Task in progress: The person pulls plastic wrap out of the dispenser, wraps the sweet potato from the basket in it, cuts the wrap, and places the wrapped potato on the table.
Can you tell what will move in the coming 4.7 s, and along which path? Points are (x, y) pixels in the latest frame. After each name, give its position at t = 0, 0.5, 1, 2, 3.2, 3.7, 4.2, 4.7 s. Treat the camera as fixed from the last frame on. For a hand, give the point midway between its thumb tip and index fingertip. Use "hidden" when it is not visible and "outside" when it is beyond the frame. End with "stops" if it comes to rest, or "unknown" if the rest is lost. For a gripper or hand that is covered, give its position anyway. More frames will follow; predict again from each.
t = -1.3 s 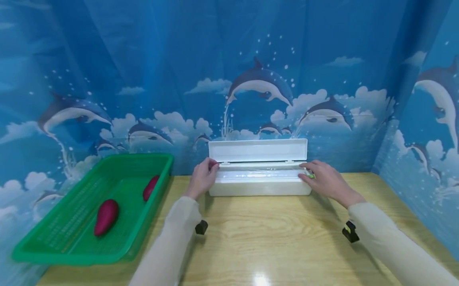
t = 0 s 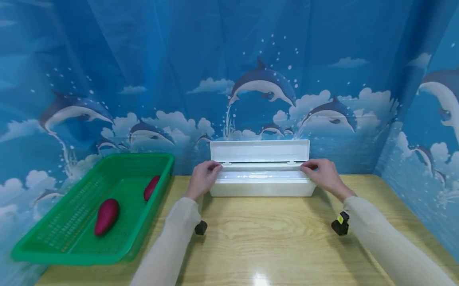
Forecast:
clear plastic wrap: (261, 169) (261, 167) (261, 163) (261, 158) (262, 151) (261, 148) (263, 145) (264, 142)
left hand: (221, 166) (219, 158) (218, 152) (216, 141) (213, 126) (213, 122) (212, 117) (211, 112)
right hand: (301, 167) (303, 161) (306, 153) (309, 140) (313, 124) (314, 117) (318, 112) (321, 108)

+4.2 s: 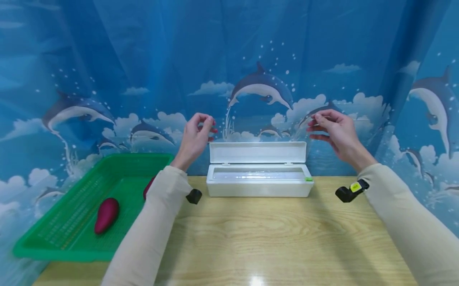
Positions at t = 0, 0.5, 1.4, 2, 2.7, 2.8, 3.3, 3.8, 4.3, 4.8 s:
clear plastic wrap: (261, 146) (262, 143) (264, 160) (265, 186) (265, 205) (265, 207) (265, 214) (265, 218) (265, 221) (260, 221)
left hand: (212, 118) (212, 113) (207, 146) (209, 188) (222, 225) (223, 228) (227, 234) (229, 238) (228, 242) (226, 240)
right hand: (314, 115) (317, 111) (330, 142) (329, 188) (324, 226) (320, 228) (311, 240) (314, 254) (323, 237) (310, 224)

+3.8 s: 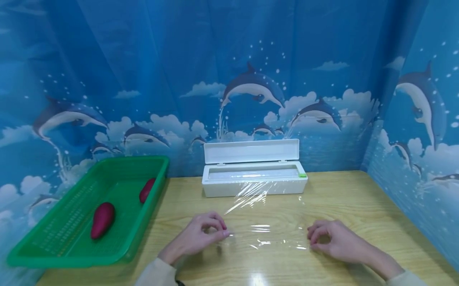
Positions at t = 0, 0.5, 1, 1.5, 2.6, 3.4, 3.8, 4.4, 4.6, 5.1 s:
purple sweet potato: (147, 191) (147, 191) (147, 191) (147, 191) (147, 191) (141, 188) (140, 188) (141, 190) (142, 187) (141, 170)
left hand: (226, 237) (224, 241) (222, 239) (178, 212) (150, 183) (139, 190) (138, 190) (140, 192) (141, 189) (141, 172)
right hand: (309, 249) (317, 232) (304, 220) (297, 219) stops

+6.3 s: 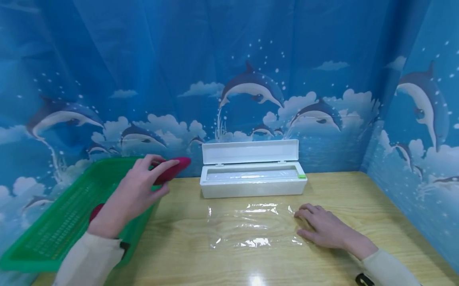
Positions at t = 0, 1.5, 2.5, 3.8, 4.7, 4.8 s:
clear plastic wrap: (255, 220) (255, 220) (255, 220) (258, 221) (259, 215) (259, 212)
purple sweet potato: (171, 170) (241, 197) (257, 209) stops
left hand: (172, 176) (241, 202) (259, 209) (215, 250) (213, 225) (213, 220)
right hand: (295, 224) (295, 224) (295, 225) (308, 248) (310, 226) (309, 222)

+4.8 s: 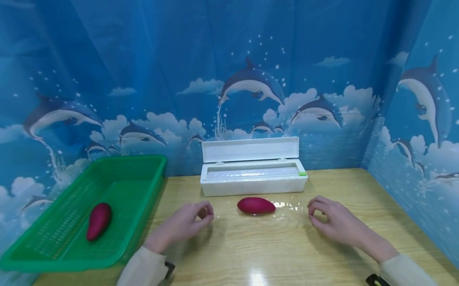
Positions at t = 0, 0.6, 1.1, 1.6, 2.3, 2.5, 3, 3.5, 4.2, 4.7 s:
clear plastic wrap: (260, 210) (257, 203) (255, 200) (256, 200) (252, 198) (254, 197) (254, 198) (254, 196) (256, 195) (244, 197)
purple sweet potato: (256, 206) (256, 206) (256, 206) (256, 206) (255, 201) (255, 202) (254, 202) (255, 198) (257, 196) (259, 191)
left hand: (214, 219) (214, 198) (211, 193) (211, 193) (210, 185) (230, 193) (248, 204) (246, 201) (246, 200) (258, 186)
right hand: (310, 219) (301, 196) (299, 196) (277, 206) (258, 202) (258, 202) (259, 200) (259, 200) (272, 193) (302, 175)

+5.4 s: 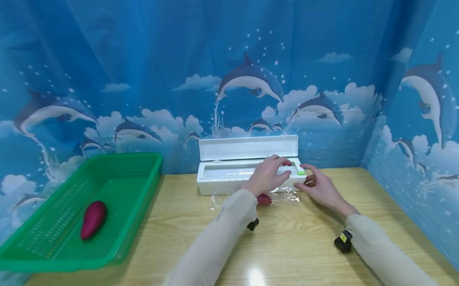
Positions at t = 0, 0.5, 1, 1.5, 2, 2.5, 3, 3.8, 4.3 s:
green slide cutter: (301, 172) (301, 172) (301, 172) (299, 172) (295, 172) (291, 173) (282, 174) (255, 175) (251, 175)
left hand: (291, 169) (299, 171) (300, 173) (296, 174) (293, 175) (290, 174) (286, 176) (259, 177) (256, 178)

